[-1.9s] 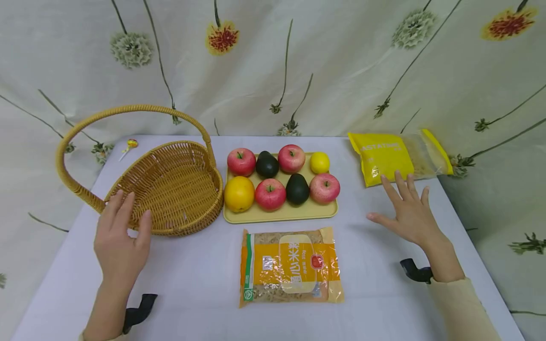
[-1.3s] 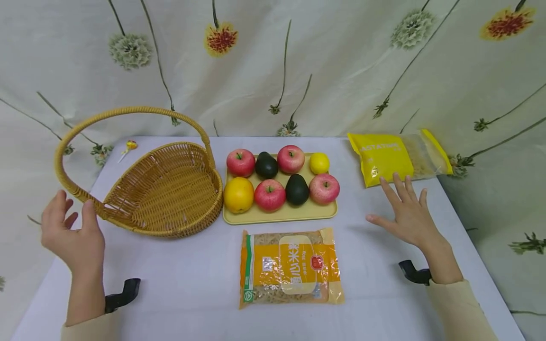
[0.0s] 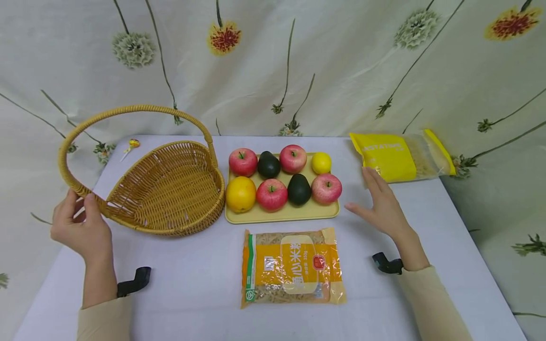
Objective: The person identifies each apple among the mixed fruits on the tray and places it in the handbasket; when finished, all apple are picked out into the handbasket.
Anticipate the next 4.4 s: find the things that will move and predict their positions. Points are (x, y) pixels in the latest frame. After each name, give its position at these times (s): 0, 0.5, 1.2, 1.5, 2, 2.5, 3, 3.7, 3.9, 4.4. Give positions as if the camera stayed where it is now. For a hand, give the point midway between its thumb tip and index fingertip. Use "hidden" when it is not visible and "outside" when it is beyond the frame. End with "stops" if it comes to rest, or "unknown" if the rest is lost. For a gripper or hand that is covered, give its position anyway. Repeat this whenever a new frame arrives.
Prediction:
pinkish red apple: (327, 189) (327, 189) (327, 189) (327, 189) (327, 189) (327, 189) (327, 187) (284, 175) (265, 176) (207, 183)
right hand: (343, 187) (322, 187) (319, 186) (319, 186) (318, 187) (317, 187) (319, 185) (277, 174) (257, 175) (199, 181)

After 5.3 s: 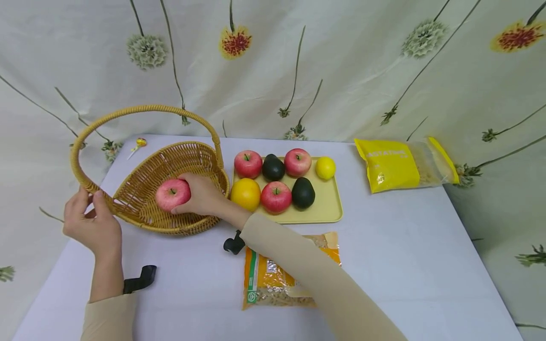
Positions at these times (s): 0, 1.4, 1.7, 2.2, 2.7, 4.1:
right hand: (165, 193) (170, 191) (170, 191) (171, 190) (203, 205) (279, 182)

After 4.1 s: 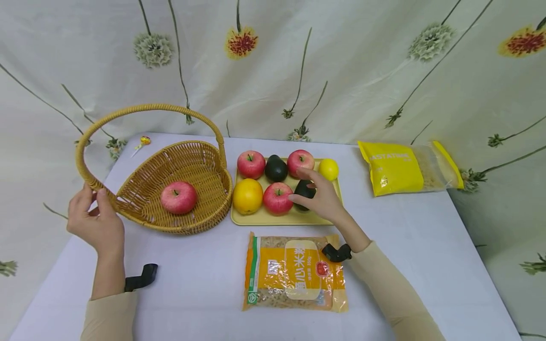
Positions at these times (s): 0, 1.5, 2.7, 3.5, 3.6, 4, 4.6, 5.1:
deep red apple: (278, 199) (278, 199) (279, 199) (265, 187) (257, 185) (218, 187) (200, 197) (189, 200)
right hand: (282, 183) (270, 193) (268, 196) (256, 185) (249, 183) (210, 184) (189, 196) (179, 200)

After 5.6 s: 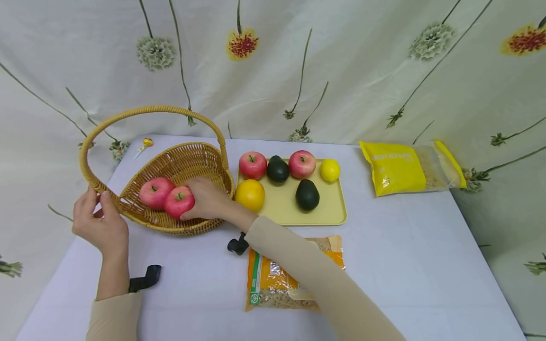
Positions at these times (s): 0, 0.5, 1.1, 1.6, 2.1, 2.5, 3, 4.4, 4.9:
right hand: (171, 202) (171, 207) (169, 210) (168, 208) (167, 204) (178, 202) (226, 192) (294, 152) (304, 147)

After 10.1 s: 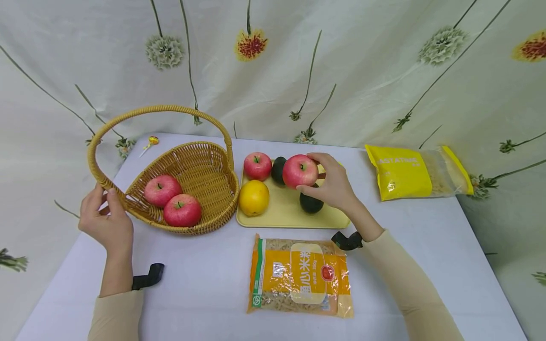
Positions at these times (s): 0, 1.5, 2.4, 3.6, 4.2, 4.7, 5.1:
red apple with pale top: (300, 172) (201, 181) stops
right hand: (290, 172) (193, 179) (192, 181) (191, 181) (220, 181) (254, 161) (265, 148)

